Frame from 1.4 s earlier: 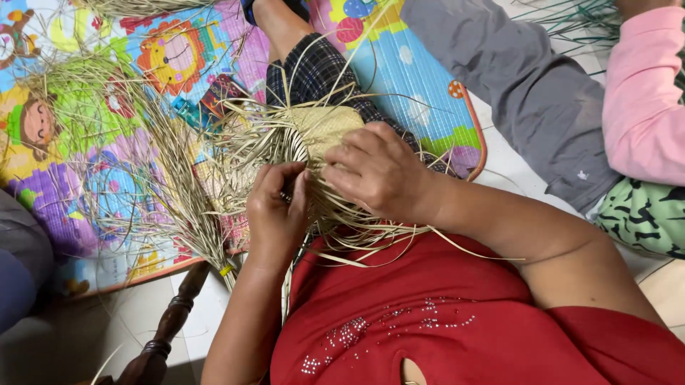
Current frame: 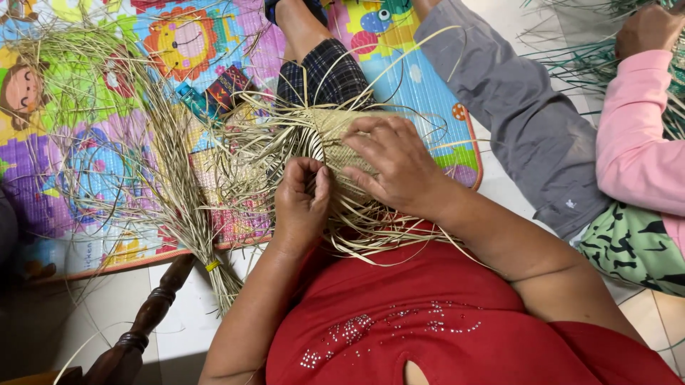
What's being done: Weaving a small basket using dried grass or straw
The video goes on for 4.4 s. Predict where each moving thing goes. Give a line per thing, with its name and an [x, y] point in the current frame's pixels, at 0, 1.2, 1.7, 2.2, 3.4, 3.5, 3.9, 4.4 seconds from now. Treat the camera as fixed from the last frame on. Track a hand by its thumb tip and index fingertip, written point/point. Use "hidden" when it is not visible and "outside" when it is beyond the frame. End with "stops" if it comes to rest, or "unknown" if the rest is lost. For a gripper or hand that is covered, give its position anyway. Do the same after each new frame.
partly woven straw basket: [332, 150] [327, 162] [327, 162] [318, 163] [315, 163] [313, 159] stops
left hand: [324, 170]/[322, 171] [313, 195]/[321, 191] [326, 194]/[325, 188] [320, 189]/[320, 184] [314, 187]/[305, 182] [319, 185]/[310, 181] [322, 181]/[314, 172] [326, 182]/[324, 175]
right hand: [342, 169]/[341, 140] [337, 200]/[336, 164] [338, 198]/[332, 162] [327, 191]/[330, 182] [324, 180]/[334, 179] [324, 179]/[333, 178] [320, 178]/[324, 176] [322, 172]/[319, 169]

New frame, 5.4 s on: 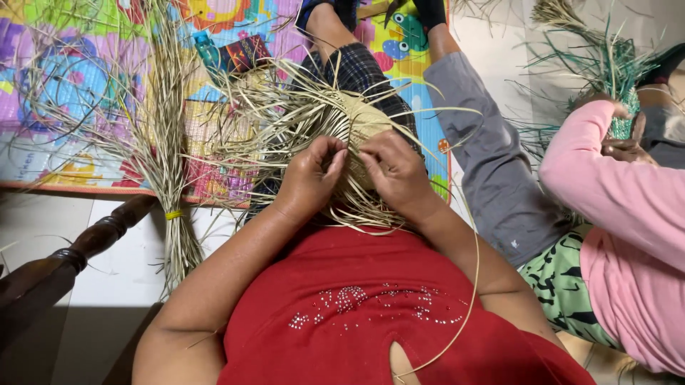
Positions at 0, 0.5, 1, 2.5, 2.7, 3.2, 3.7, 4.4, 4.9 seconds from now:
left hand: [345, 156]/[344, 150] [344, 157]/[344, 151] [345, 157]/[346, 150] [338, 156]/[346, 147] [339, 157]/[346, 148] [341, 160]/[344, 147] [346, 164]/[344, 159] [348, 170]/[351, 161] [346, 168]/[352, 162]

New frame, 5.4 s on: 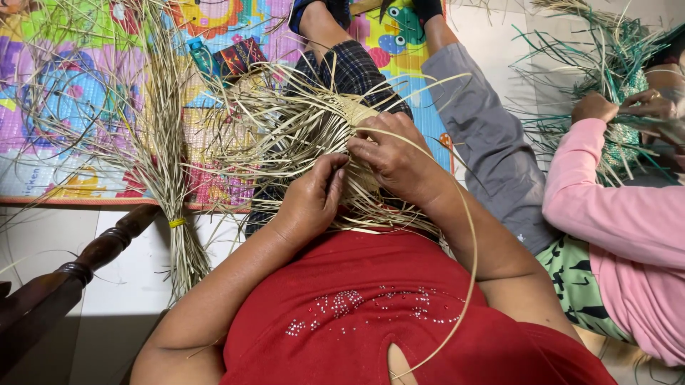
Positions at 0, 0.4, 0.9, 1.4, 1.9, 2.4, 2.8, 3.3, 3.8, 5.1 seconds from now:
partly woven straw basket: [347, 136] [346, 137] [347, 137] [352, 136] [347, 139] [352, 144] [355, 149] [356, 149] [355, 152] [342, 148]
left hand: [341, 176]/[346, 159] [332, 184]/[345, 155] [327, 188]/[339, 155] [329, 180]/[335, 158] [323, 182]/[336, 159] [337, 196]/[351, 164] [346, 199]/[358, 170] [358, 197]/[364, 172] [367, 216]/[365, 179] [334, 200]/[351, 179]
right hand: [345, 150]/[347, 144] [344, 145]/[348, 142] [339, 142]/[344, 142] [366, 170]/[358, 170] [376, 156]/[370, 142] [379, 154]/[375, 145] [383, 151]/[378, 145] [383, 151]/[374, 144] [385, 152]/[376, 149] [369, 129]/[356, 115]

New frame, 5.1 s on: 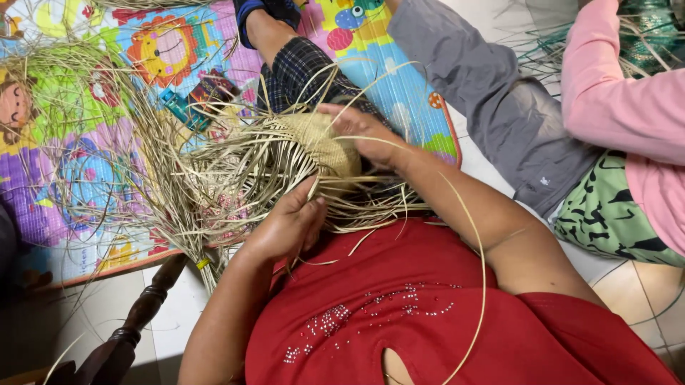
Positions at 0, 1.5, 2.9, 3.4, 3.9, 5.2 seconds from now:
partly woven straw basket: [312, 150] [294, 168] [288, 163] [299, 160] [298, 164] [303, 165]
left hand: [320, 203]/[332, 176] [272, 206]/[276, 216] [178, 253]/[155, 239] [289, 181]/[279, 176] [292, 184]/[283, 186] [306, 181]/[303, 171]
right hand: [331, 122]/[317, 111] [309, 183]/[329, 182] [307, 192]/[319, 183] [309, 184]/[318, 171] [314, 175]/[303, 170] [319, 187]/[320, 189]

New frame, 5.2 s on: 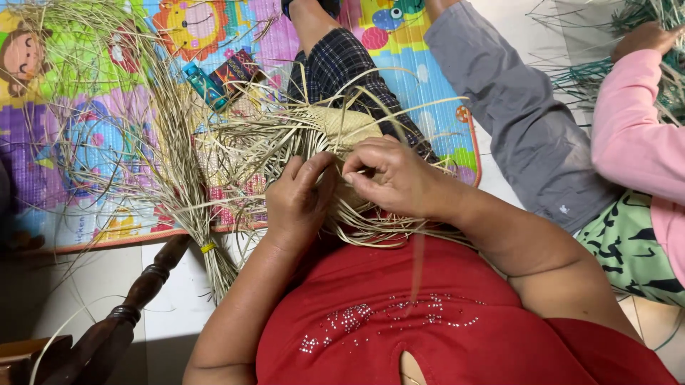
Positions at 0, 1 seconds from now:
right hand: [348, 177]/[349, 178] [348, 161]/[362, 165]

